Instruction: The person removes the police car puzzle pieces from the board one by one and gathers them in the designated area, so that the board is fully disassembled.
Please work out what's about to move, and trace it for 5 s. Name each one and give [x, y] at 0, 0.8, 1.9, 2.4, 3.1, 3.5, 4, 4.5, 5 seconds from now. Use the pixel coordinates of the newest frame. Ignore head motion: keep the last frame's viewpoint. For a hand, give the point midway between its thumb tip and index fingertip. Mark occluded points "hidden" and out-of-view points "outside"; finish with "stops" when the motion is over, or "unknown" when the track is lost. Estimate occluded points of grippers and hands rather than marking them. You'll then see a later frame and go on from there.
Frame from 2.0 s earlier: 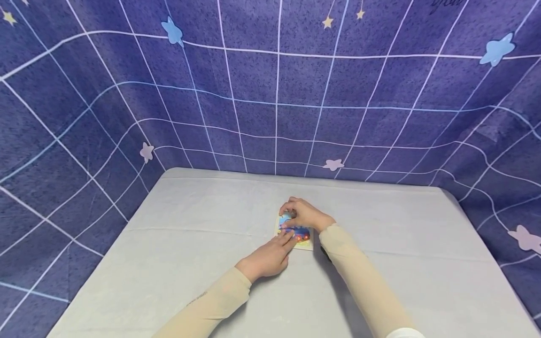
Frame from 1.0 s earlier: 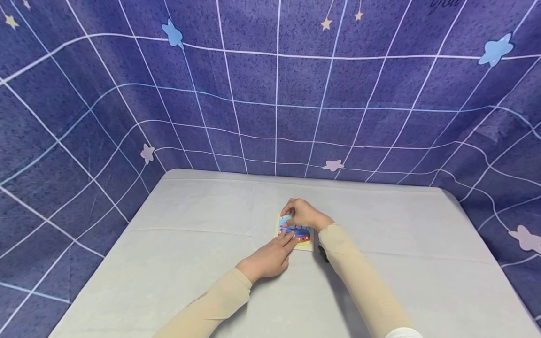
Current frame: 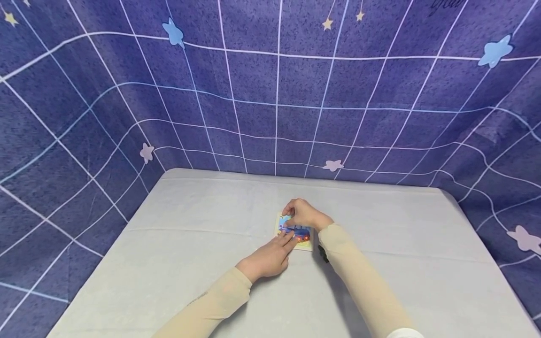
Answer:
light blue sky corner puzzle piece: [285, 221] [285, 221] [284, 220] [284, 218] [289, 214] [309, 210] [326, 217] stops
right hand: [279, 222] [278, 220] [278, 221] [278, 220] [285, 212] [304, 207] [321, 213] [322, 214] [315, 210]

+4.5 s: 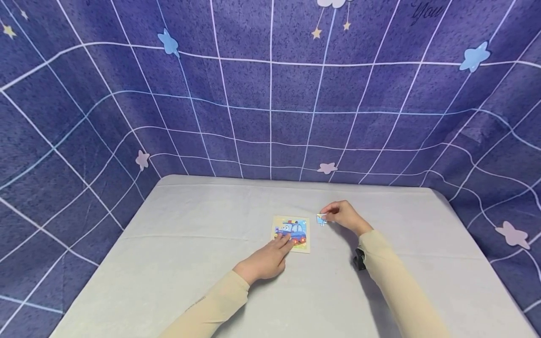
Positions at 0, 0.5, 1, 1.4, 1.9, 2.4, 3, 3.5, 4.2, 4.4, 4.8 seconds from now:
puzzle piece with police siren: [291, 223] [291, 223] [291, 223] [291, 223] [291, 222] [291, 222] [305, 212] [335, 217] [337, 220] stops
right hand: [317, 216] [310, 212] [283, 221] [282, 225] [282, 225] [286, 219] [301, 210] [329, 213] [333, 218] [332, 218] [325, 210]

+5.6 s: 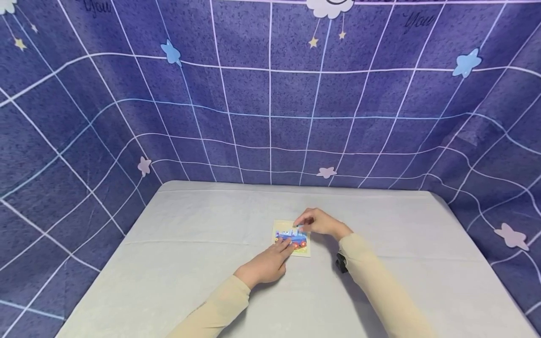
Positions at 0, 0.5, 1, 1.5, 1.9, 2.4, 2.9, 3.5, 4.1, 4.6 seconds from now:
blue corner puzzle piece with rear roof: [302, 229] [303, 229] [302, 228] [302, 227] [304, 224] [333, 217] [352, 222] stops
right hand: [292, 228] [294, 231] [293, 231] [295, 225] [299, 222] [327, 213] [347, 218] [349, 222] [340, 213] [302, 218]

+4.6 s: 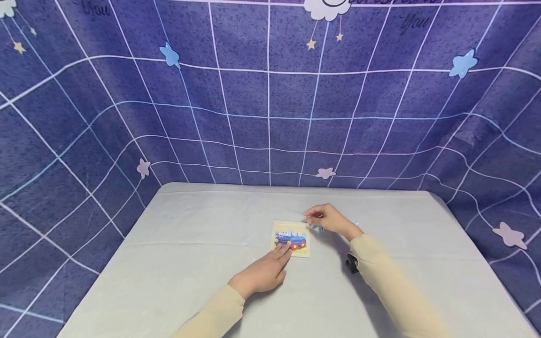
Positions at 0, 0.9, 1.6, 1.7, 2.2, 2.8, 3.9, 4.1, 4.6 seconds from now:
puzzle piece with purple car hood: [281, 238] [280, 236] [280, 235] [280, 234] [306, 221] [324, 237] stops
right hand: [302, 218] [276, 236] [274, 234] [275, 231] [301, 219] [320, 235] [305, 228] [292, 229] [288, 236]

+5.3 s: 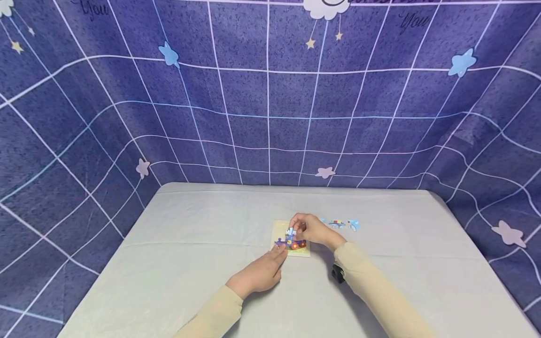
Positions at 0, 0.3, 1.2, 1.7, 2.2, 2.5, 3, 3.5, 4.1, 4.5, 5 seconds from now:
puzzle piece with blue car door: [291, 235] [291, 233] [338, 230] [340, 236] [339, 237] stops
puzzle piece with blue car rear: [300, 239] [300, 239] [300, 239] [300, 239] [300, 239] [300, 239] [300, 239] [300, 238] [301, 237] [300, 236] [309, 229]
right hand: [287, 234] [288, 231] [333, 226] [337, 232] [335, 233] [336, 234] [319, 229] [297, 235] [296, 238] [297, 233] [305, 225]

